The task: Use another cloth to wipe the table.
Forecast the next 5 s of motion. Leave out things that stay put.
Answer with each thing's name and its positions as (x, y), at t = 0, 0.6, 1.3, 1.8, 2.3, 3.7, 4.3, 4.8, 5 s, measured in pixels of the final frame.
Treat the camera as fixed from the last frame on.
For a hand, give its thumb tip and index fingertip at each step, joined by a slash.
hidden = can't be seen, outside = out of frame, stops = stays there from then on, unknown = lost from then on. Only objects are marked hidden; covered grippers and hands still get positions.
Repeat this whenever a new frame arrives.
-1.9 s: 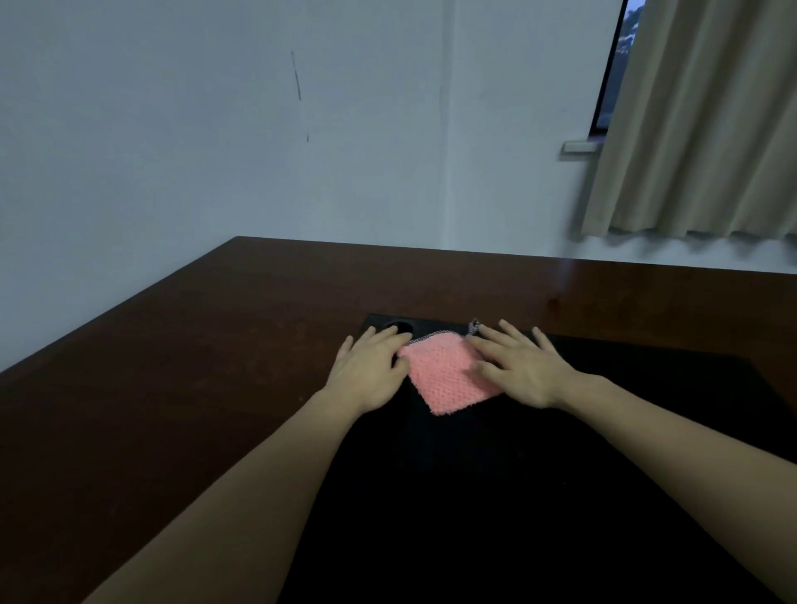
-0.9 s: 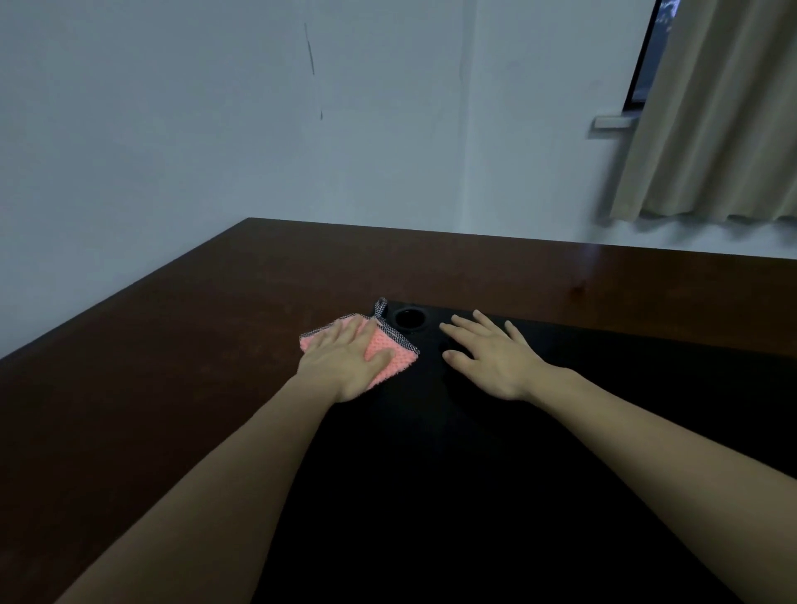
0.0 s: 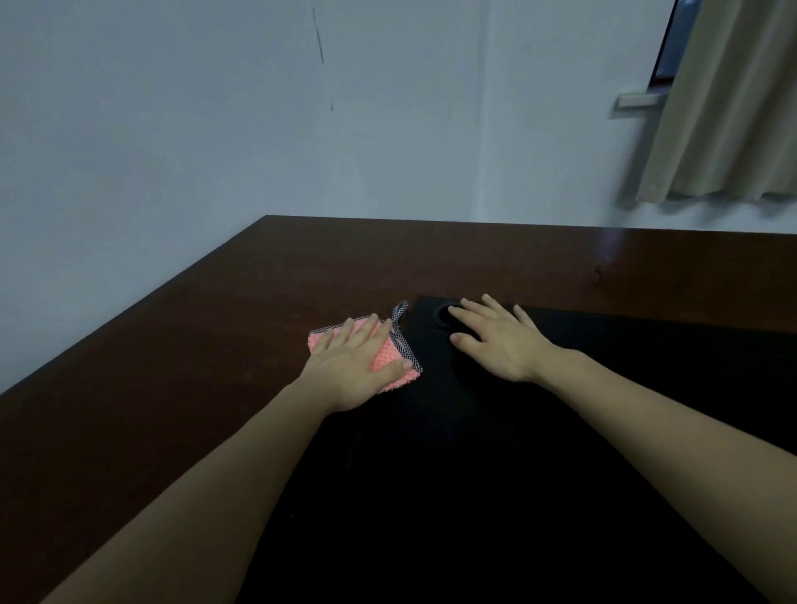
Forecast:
pink cloth with checkered trim and loop: (364, 355) (363, 308) (346, 326) (346, 348) (319, 312) (279, 330) (266, 366) (278, 352) (271, 383)
left hand: (407, 360)/(388, 317) (407, 306)/(384, 277) (388, 325)/(368, 291) (389, 356)/(377, 313) (363, 308)/(340, 282) (322, 322)/(301, 295) (300, 370)/(301, 327) (323, 350)/(309, 315) (308, 393)/(314, 341)
right hand: (453, 332)/(450, 305) (425, 332)/(426, 303) stops

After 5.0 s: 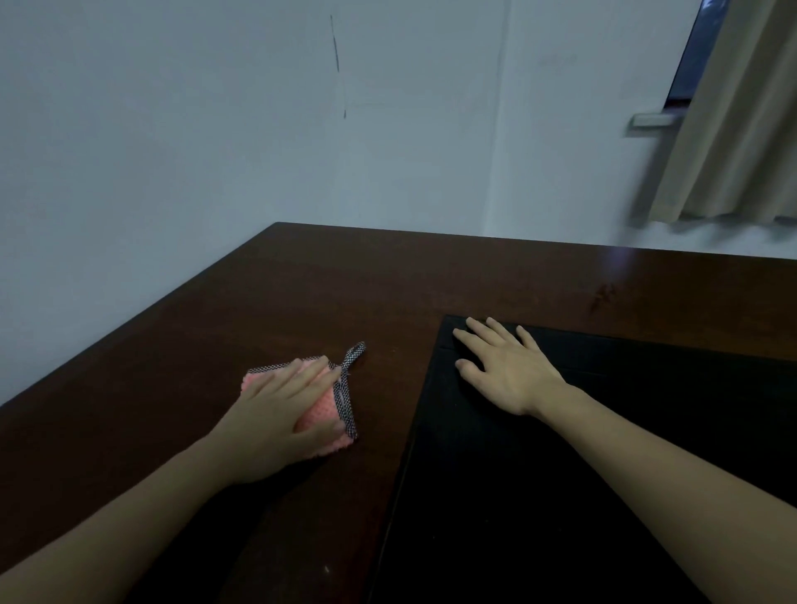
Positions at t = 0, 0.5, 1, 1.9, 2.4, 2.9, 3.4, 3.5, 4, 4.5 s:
pink cloth with checkered trim and loop: (298, 410) (308, 364) (248, 330) (239, 324) (207, 342) (199, 344) (174, 320) (177, 317) (175, 332) (198, 354)
left hand: (340, 424)/(340, 363) (355, 366)/(338, 326) (292, 323)/(271, 297) (283, 315)/(260, 293) (248, 334)/(237, 306) (236, 342)/(234, 310) (214, 312)/(199, 290) (216, 309)/(198, 288) (207, 327)/(212, 300) (235, 349)/(235, 317)
right hand: (458, 357)/(456, 326) (401, 347)/(405, 322) (352, 345)/(355, 320) (350, 347)/(353, 320) (307, 348)/(305, 324) stops

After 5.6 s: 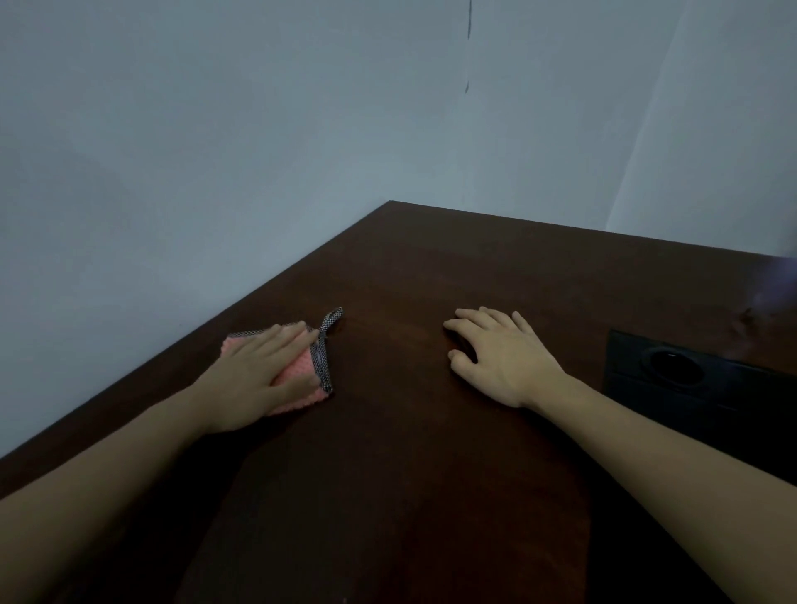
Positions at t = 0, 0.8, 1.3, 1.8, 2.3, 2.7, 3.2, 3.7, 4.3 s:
pink cloth with checkered trim and loop: (276, 370) (352, 405) (388, 335) (432, 414) (444, 355) (452, 397) (493, 400) (499, 360) (536, 447)
left hand: (313, 381)/(317, 327) (407, 429)/(397, 356) (444, 333)/(413, 298) (492, 440)/(472, 364) (505, 357)/(470, 312) (516, 419)/(487, 349) (561, 420)/(525, 353) (567, 368)/(525, 316) (606, 491)/(575, 394)
right hand: (447, 349)/(443, 316) (506, 361)/(488, 334) (564, 369)/(554, 337) (568, 371)/(557, 336) (571, 370)/(559, 337) (569, 371)/(558, 337) (587, 368)/(572, 340) (642, 375)/(629, 341) (651, 376)/(634, 342)

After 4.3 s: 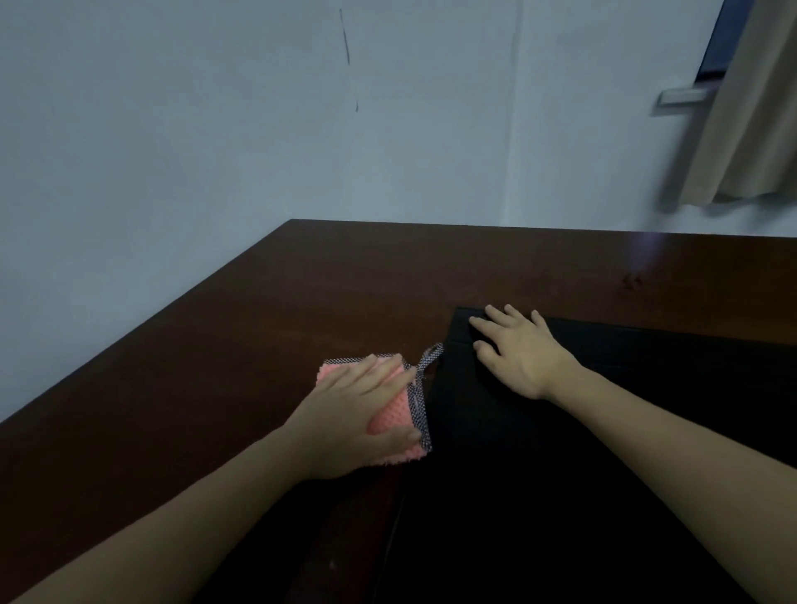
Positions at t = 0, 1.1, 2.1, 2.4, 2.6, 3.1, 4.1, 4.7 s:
pink cloth with checkered trim and loop: (372, 410) (414, 355) (564, 422) (564, 431) (558, 415) (602, 402) (686, 460) (687, 376)
left hand: (415, 431)/(411, 363) (468, 354)/(435, 314) (645, 448)/(598, 369) (495, 368)/(477, 324) (475, 363)/(464, 326) (513, 366)/(504, 330) (545, 370)/(533, 336) (543, 370)/(533, 337)
right hand: (476, 339)/(472, 314) (535, 343)/(522, 320) (660, 381)/(634, 346) (554, 409)/(535, 358) (507, 407)/(498, 358) (548, 394)/(534, 351) (627, 454)/(595, 395) (634, 366)/(619, 329)

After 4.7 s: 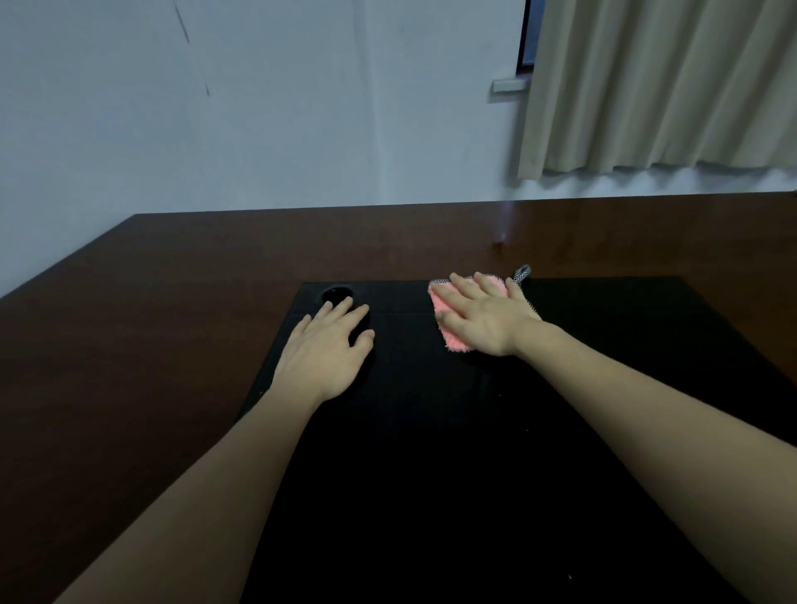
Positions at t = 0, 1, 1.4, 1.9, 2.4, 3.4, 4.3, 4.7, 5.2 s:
pink cloth with checkered trim and loop: (481, 313) (529, 324) (589, 431) (560, 323) (602, 387) (620, 333) (643, 320) (690, 387) (679, 309)
left hand: (368, 326)/(365, 300) (420, 349)/(426, 319) (418, 350)/(425, 322) (419, 349)/(426, 321) (462, 345)/(449, 316) (517, 340)/(499, 308) (516, 341)/(498, 307) (520, 341)/(504, 302) (608, 348)/(584, 311)
right hand: (440, 311)/(434, 283) (489, 323)/(477, 293) (549, 437)/(511, 385) (518, 321)/(505, 291) (559, 388)/(529, 345) (575, 330)/(554, 296) (601, 315)/(581, 286) (644, 388)/(606, 342) (632, 303)/(616, 273)

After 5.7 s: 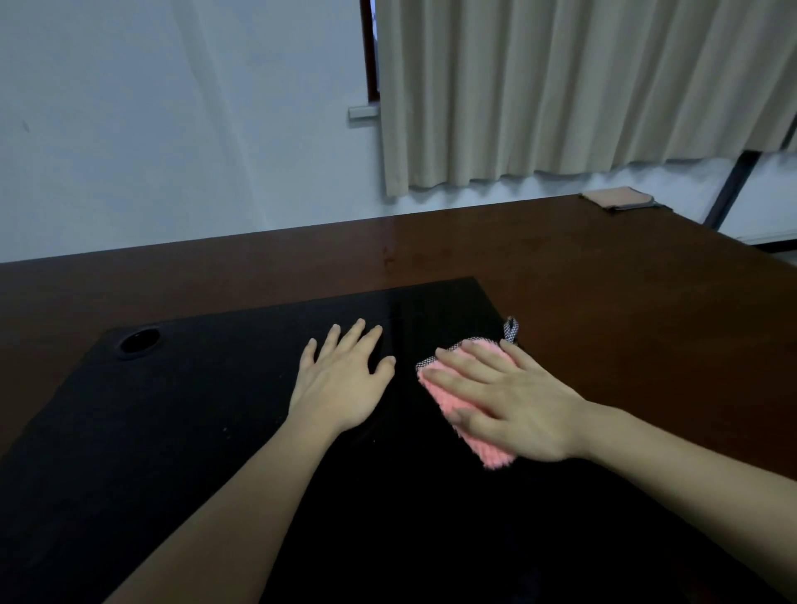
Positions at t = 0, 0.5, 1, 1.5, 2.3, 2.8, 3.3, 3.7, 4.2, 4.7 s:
pink cloth with checkered trim and loop: (487, 399) (484, 309) (519, 387) (503, 331) (521, 300) (576, 383) (541, 305) (584, 374) (539, 304) (574, 363)
left hand: (389, 351)/(378, 319) (389, 351)/(378, 319) (390, 351)/(377, 320) (390, 351)/(377, 319) (462, 336)/(450, 308) stops
right hand: (457, 406)/(423, 363) (444, 307)/(439, 281) (481, 391)/(455, 351) (463, 330)/(451, 299) (486, 299)/(477, 274) (544, 390)/(513, 347) (502, 299)/(496, 275) (554, 376)/(520, 338) (501, 300)/(495, 275) (546, 370)/(516, 330)

